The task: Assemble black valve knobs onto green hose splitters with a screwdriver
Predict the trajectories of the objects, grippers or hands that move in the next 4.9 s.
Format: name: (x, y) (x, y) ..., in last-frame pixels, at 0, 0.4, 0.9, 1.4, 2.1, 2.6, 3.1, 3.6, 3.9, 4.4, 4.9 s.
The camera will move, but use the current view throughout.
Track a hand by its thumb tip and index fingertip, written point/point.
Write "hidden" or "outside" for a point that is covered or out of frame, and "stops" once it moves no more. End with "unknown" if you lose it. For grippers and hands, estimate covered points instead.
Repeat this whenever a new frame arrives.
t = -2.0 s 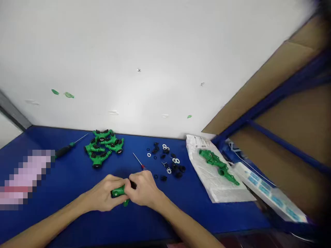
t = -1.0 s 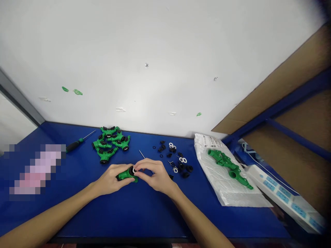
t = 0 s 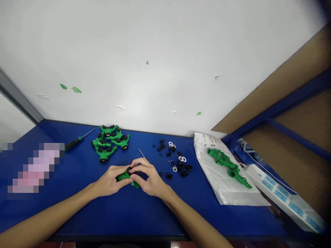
green Y-shaped hose splitter: (125, 177) (126, 176) (126, 177) (125, 176) (130, 170) (131, 171) (128, 166) (126, 170) (126, 179) (125, 181) (124, 188)
black rubber O-ring: (161, 154) (161, 154) (161, 154) (161, 154) hidden hidden (161, 154) (157, 152) (138, 164) (138, 168) (135, 174)
left hand: (132, 179)/(136, 176) (131, 178)/(135, 175) (132, 180)/(137, 174) (132, 179)/(138, 167) (128, 168)/(127, 160) (129, 171)/(129, 167) (128, 163)/(127, 159) (130, 165)/(131, 160) (134, 175)/(137, 172) (133, 177)/(137, 167) (133, 184)/(137, 176)
right hand: (131, 175)/(129, 174) (132, 176)/(129, 172) (132, 178)/(129, 175) (132, 177)/(129, 174) (162, 150)/(160, 151) (165, 149)/(161, 145) (162, 155)/(160, 155) (157, 152)/(155, 154) (139, 165)/(136, 167) (137, 172)/(135, 169) (135, 178)/(138, 180)

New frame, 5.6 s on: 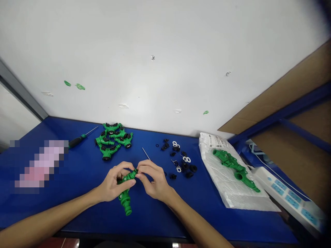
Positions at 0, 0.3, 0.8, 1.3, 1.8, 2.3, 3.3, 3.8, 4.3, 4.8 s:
green Y-shaped hose splitter: (125, 190) (125, 187) (125, 186) (125, 179) (128, 173) (127, 173) (129, 173) (131, 176) (131, 181) (131, 182)
black rubber O-ring: (157, 145) (157, 145) (157, 145) (157, 145) (157, 146) (140, 165) (141, 166) (140, 169) (139, 173) (139, 173)
left hand: (135, 180)/(134, 172) (134, 177)/(133, 169) (135, 175)/(134, 167) (132, 167)/(134, 162) (134, 162)/(126, 161) (136, 163)/(123, 161) (136, 178)/(138, 164) (138, 180)/(142, 166) (140, 185)/(143, 174) (140, 184)/(141, 176)
right hand: (138, 174)/(136, 177) (138, 172)/(133, 176) (137, 172)/(134, 168) (166, 150)/(164, 150) (158, 145)/(156, 147) (141, 167)/(137, 168) (141, 169)/(138, 166) (139, 172)/(140, 170) (138, 176)/(142, 177) (141, 174)/(142, 177)

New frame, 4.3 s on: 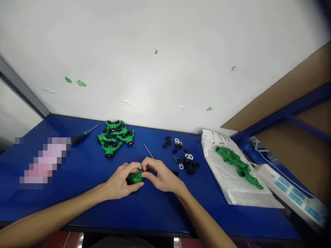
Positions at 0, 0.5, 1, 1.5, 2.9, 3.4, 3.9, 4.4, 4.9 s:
green Y-shaped hose splitter: (134, 178) (134, 179) (133, 179) (131, 172) (132, 165) (139, 158) (139, 157) (140, 159) (137, 165)
black valve knob: hidden hidden hidden hidden (176, 173) (176, 170) (177, 167) (177, 165) (139, 162)
left hand: (143, 182)/(145, 171) (143, 181)/(144, 173) (143, 178)/(141, 168) (139, 168)/(136, 160) (132, 154)/(141, 156) (137, 162)/(138, 158) (137, 162)/(139, 156) (136, 161)/(139, 158) (139, 165)/(141, 160)
right hand: (141, 173)/(145, 174) (144, 171)/(145, 174) (142, 169)/(145, 171) (143, 166)/(148, 169) (131, 181)/(132, 162) (149, 159)/(148, 156) (168, 173)/(166, 168) (172, 166)/(171, 164) (141, 165)/(140, 164)

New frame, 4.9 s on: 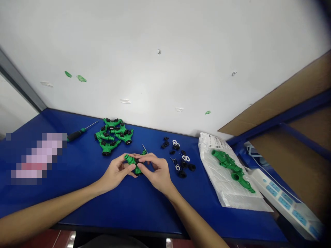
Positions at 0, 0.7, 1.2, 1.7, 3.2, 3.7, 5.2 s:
green Y-shaped hose splitter: (134, 164) (134, 165) (134, 165) (136, 165) (127, 171) (133, 168) (133, 167)
small metal screw: hidden hidden hidden hidden (168, 154) (167, 157) (139, 163)
left hand: (137, 164)/(139, 159) (136, 166)/(139, 161) (137, 168)/(141, 160) (134, 157)/(138, 157) (132, 163)/(130, 162) (132, 162)/(133, 159) (139, 170)/(136, 162)
right hand: (139, 164)/(137, 162) (140, 166)/(137, 163) (138, 167)/(140, 171) (159, 151)/(155, 147) (169, 154)/(166, 157) (169, 156)/(167, 159) (140, 164)/(137, 166)

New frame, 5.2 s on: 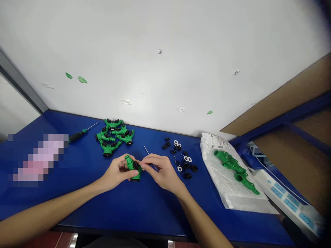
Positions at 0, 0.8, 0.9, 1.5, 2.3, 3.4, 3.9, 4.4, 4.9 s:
small screwdriver with red and purple handle: (147, 150) (147, 150) (147, 150) (147, 150) (147, 150) (147, 150) (147, 150) (147, 150) (150, 158)
right hand: (141, 165)/(137, 168) (139, 166)/(139, 169) (139, 167)/(139, 170) (141, 170)/(139, 169) (142, 169)/(140, 167) (143, 167)/(140, 169) (141, 169)/(140, 168) (142, 169)/(138, 167) (152, 160)/(154, 162)

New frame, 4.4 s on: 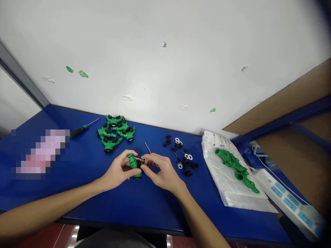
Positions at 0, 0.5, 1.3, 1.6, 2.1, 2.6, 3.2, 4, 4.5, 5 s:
green Y-shaped hose splitter: (135, 166) (136, 167) (132, 158) (132, 159) stops
small screwdriver with red and purple handle: (148, 149) (152, 155) (159, 153) (157, 154) (158, 155) (159, 155) (159, 158) (158, 158) (158, 159) (157, 156)
black valve knob: (139, 163) (138, 163) (133, 152) (133, 154) (134, 154) (134, 155) (135, 157) stops
left hand: (141, 170)/(138, 157) (141, 169)/(140, 161) (134, 155)/(135, 151) (135, 157)/(136, 153) (135, 157)/(137, 154) (136, 158)/(138, 154) (136, 162)/(139, 156) stops
right hand: (143, 165)/(140, 163) (154, 157)/(155, 159) (170, 155)/(165, 151) (168, 156)/(163, 153) (169, 156)/(164, 152) (170, 157)/(165, 153) (167, 157)/(163, 158) (161, 158)/(160, 153) (159, 157)/(162, 162) (162, 153)/(159, 152)

